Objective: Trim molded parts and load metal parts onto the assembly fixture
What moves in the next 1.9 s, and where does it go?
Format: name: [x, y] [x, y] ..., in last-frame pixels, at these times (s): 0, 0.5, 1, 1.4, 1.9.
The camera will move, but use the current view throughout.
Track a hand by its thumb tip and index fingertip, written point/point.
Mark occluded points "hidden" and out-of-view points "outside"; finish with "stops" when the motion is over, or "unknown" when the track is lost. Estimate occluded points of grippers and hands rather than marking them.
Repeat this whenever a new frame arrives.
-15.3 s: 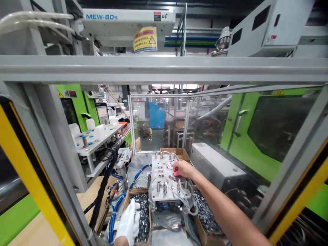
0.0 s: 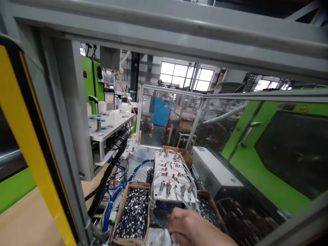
small metal insert: hidden [184, 175] [179, 181] stops
right hand: [176, 238]/[174, 244] [189, 180]/[184, 180] [190, 183]/[181, 187] [188, 180]/[182, 188] [188, 183]/[183, 188]

